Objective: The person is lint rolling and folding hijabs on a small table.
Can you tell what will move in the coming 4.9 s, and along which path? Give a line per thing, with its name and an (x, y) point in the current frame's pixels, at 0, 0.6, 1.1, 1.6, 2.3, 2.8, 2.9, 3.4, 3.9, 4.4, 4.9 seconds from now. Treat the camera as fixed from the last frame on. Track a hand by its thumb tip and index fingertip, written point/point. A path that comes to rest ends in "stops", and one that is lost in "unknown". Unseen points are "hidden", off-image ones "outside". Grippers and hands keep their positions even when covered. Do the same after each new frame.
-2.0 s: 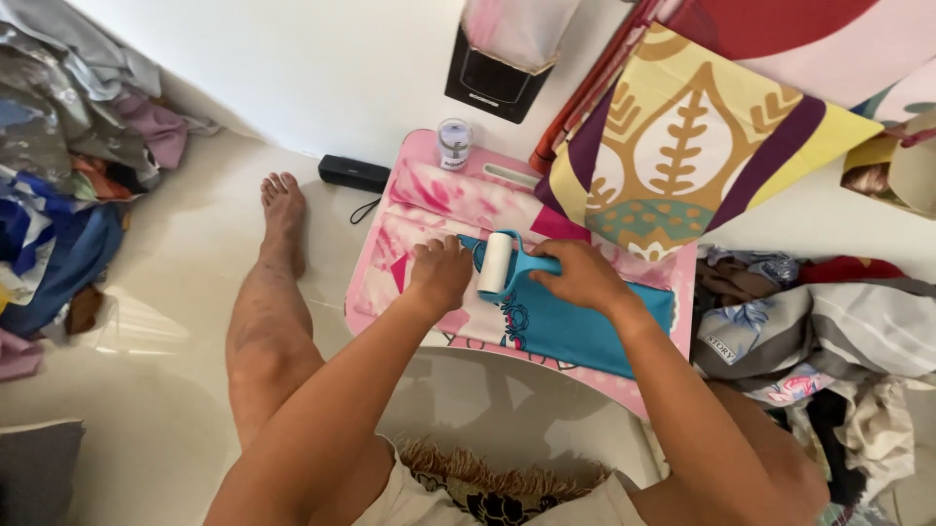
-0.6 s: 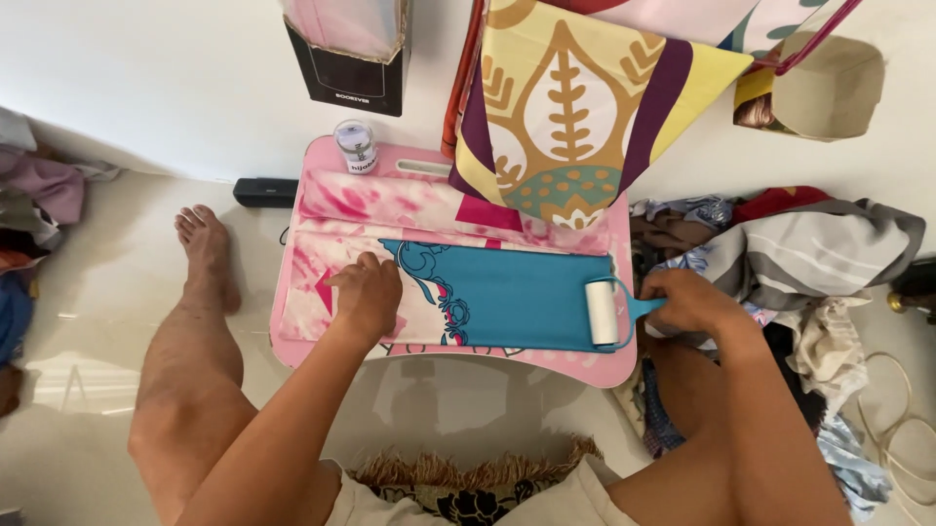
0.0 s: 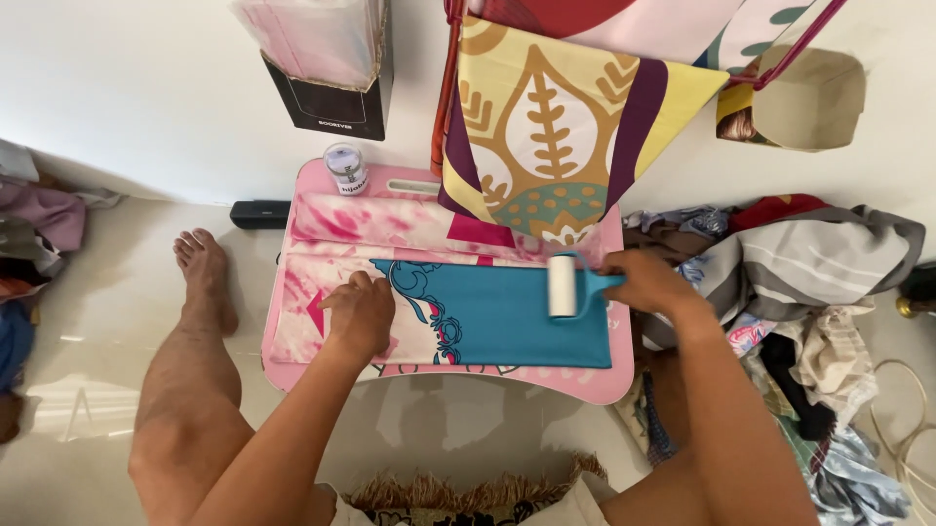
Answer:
blue lint roller: (578, 285) (512, 294) (330, 274) (436, 307) (303, 318) (462, 324) (497, 325) (610, 327) (460, 280) (621, 302) (521, 328)
left hand: (371, 338)/(365, 292) (383, 315)/(358, 278) (294, 253)/(256, 218) (286, 247)/(253, 206) (305, 256)/(276, 217) (387, 329)/(383, 323) (388, 330)/(383, 321) (389, 336)/(373, 329) (385, 316)/(388, 287) (380, 319)/(387, 280) (379, 323)/(384, 284)
right hand: (607, 297)/(602, 282) (539, 306)/(537, 285) (353, 287)/(351, 266) (468, 321)/(465, 299) (320, 326)/(318, 302) (493, 334)/(486, 317) (531, 335)/(525, 318) (645, 335)/(641, 319) (490, 288)/(483, 272) (653, 317)/(651, 304) (557, 337)/(545, 322)

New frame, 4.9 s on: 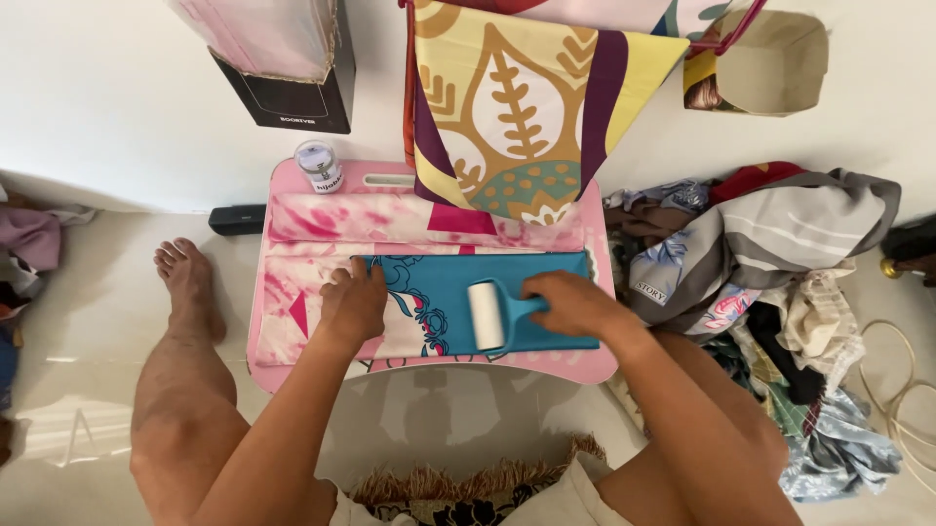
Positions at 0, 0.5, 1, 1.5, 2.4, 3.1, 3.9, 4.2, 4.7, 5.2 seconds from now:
blue lint roller: (502, 311) (590, 294) (414, 276) (321, 285) (300, 320) (480, 264) (434, 317) (561, 305) (577, 271) (611, 279)
left hand: (364, 318)/(366, 279) (373, 314)/(360, 264) (317, 282)/(278, 227) (258, 253)/(207, 202) (220, 243)/(205, 194) (350, 278)/(352, 275) (340, 306)/(345, 283) (340, 311)/(344, 282) (341, 313)/(342, 284) (345, 317)/(344, 282)
right hand: (537, 317)/(525, 303) (621, 305)/(616, 289) (432, 286)/(428, 267) (327, 298)/(324, 279) (302, 334)/(297, 310) (497, 275)/(491, 256) (463, 325)/(451, 306) (593, 309)/(584, 295) (607, 287)/(604, 268) (644, 293)/(641, 274)

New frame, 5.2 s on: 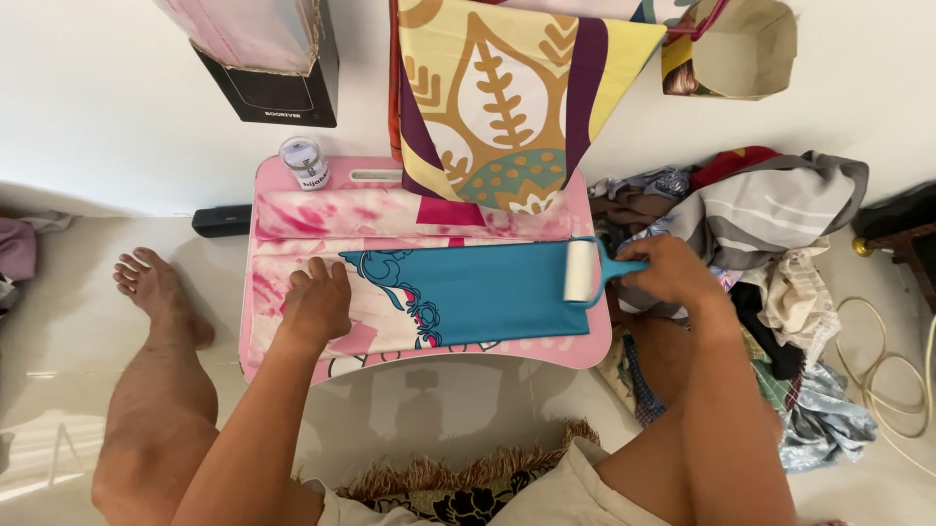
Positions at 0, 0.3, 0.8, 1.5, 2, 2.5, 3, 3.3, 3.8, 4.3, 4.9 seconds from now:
blue lint roller: (594, 270) (529, 311) (590, 278) (742, 94) (737, 94) (738, 105) stops
left hand: (331, 317)/(329, 282) (330, 318)/(328, 281) (334, 318)/(328, 283) (320, 315)/(326, 279) (328, 318)/(328, 277) (299, 248)/(300, 232) (307, 250)/(307, 231) (309, 251)/(311, 238) (294, 226)/(303, 223) (307, 234)/(308, 227) (352, 239)/(344, 220)
right hand: (625, 281)/(622, 264) (565, 316)/(552, 300) (643, 296)/(633, 275) (756, 134)/(779, 113) (739, 143)/(793, 119) (556, 252)/(549, 246) (533, 247)/(529, 235) (531, 240)/(527, 236) (518, 243)/(520, 230) (533, 243)/(515, 230) (549, 221)/(543, 220)

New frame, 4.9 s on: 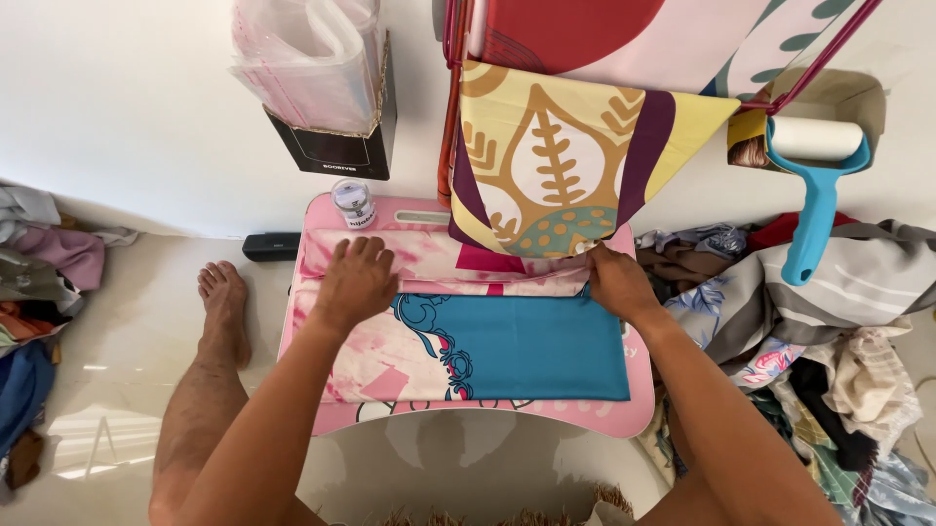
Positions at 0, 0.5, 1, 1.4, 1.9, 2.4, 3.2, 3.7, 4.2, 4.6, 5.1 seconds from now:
left hand: (392, 278)/(385, 259) (471, 285)/(461, 260) (413, 263)/(412, 260) (346, 257)/(352, 251) (315, 245)/(324, 235) (307, 259)/(312, 250) (309, 251)/(317, 241) (315, 258)/(322, 248) (344, 296)/(337, 263) (352, 276)/(350, 271) (341, 273)/(351, 252)
right hand: (595, 270)/(590, 267) (595, 269)/(590, 265) (609, 257)/(598, 246) (620, 252)/(612, 244) (638, 251)/(634, 242) (654, 265)/(645, 254) (613, 270)/(607, 264) (603, 273)/(598, 265) (572, 296)/(588, 289) (561, 277)/(568, 279) (578, 277)/(577, 267)

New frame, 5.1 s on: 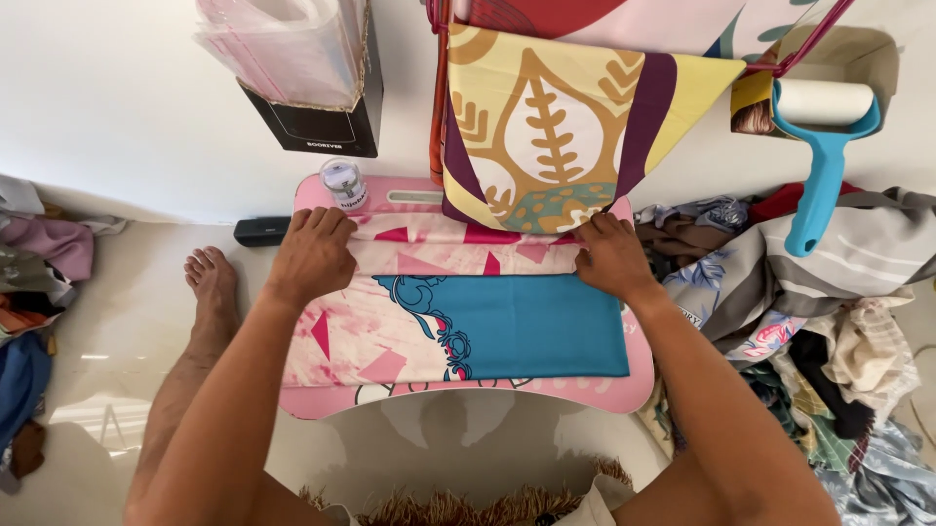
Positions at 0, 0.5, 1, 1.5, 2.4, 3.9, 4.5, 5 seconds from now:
left hand: (343, 250)/(352, 229) (304, 285)/(304, 273) (286, 274)/(291, 269) (296, 271)/(291, 254) (371, 331)/(346, 288) (288, 325)/(295, 298) (310, 284)/(306, 282) (309, 291)/(297, 299)
right hand: (584, 252)/(582, 242) (610, 286)/(609, 278) (614, 274)/(617, 269) (612, 272)/(612, 260) (564, 337)/(587, 295) (614, 312)/(603, 294) (601, 278)/(595, 263) (605, 282)/(596, 266)

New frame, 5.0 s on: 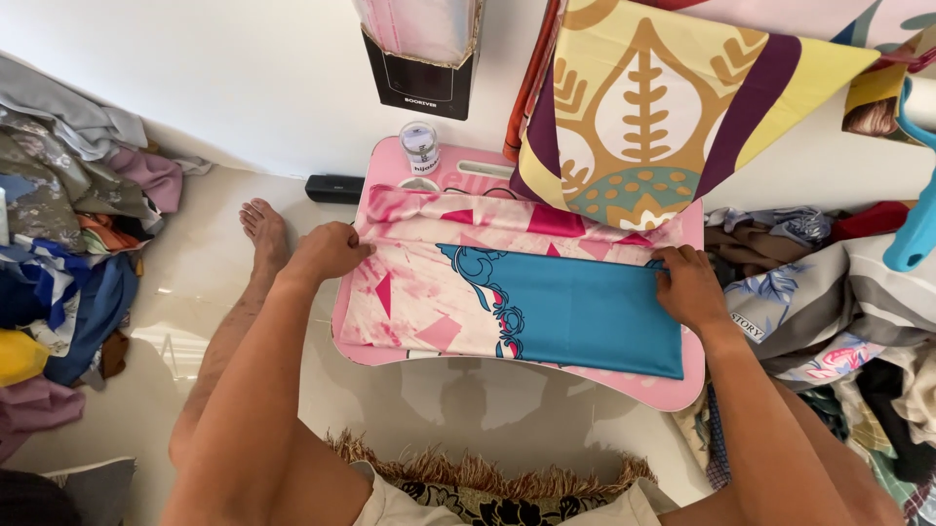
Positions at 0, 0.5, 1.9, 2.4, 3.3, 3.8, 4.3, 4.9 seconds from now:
pink and teal patterned hijab: (518, 281) (507, 277) (508, 286) (518, 291) (521, 301) (515, 298) stops
left hand: (366, 249)/(354, 255) (377, 215)/(366, 182) (366, 245)/(368, 238) (349, 213)/(354, 208) (358, 323)/(360, 318) (354, 337)/(353, 334) (351, 324)/(346, 327) (355, 323)/(347, 326)
right hand: (662, 276)/(655, 259) (682, 240)/(681, 221) (665, 275)/(659, 271) (712, 252)/(711, 237) (688, 359)/(680, 352) (678, 362)/(672, 357) (673, 367)/(673, 363) (681, 365)/(684, 364)

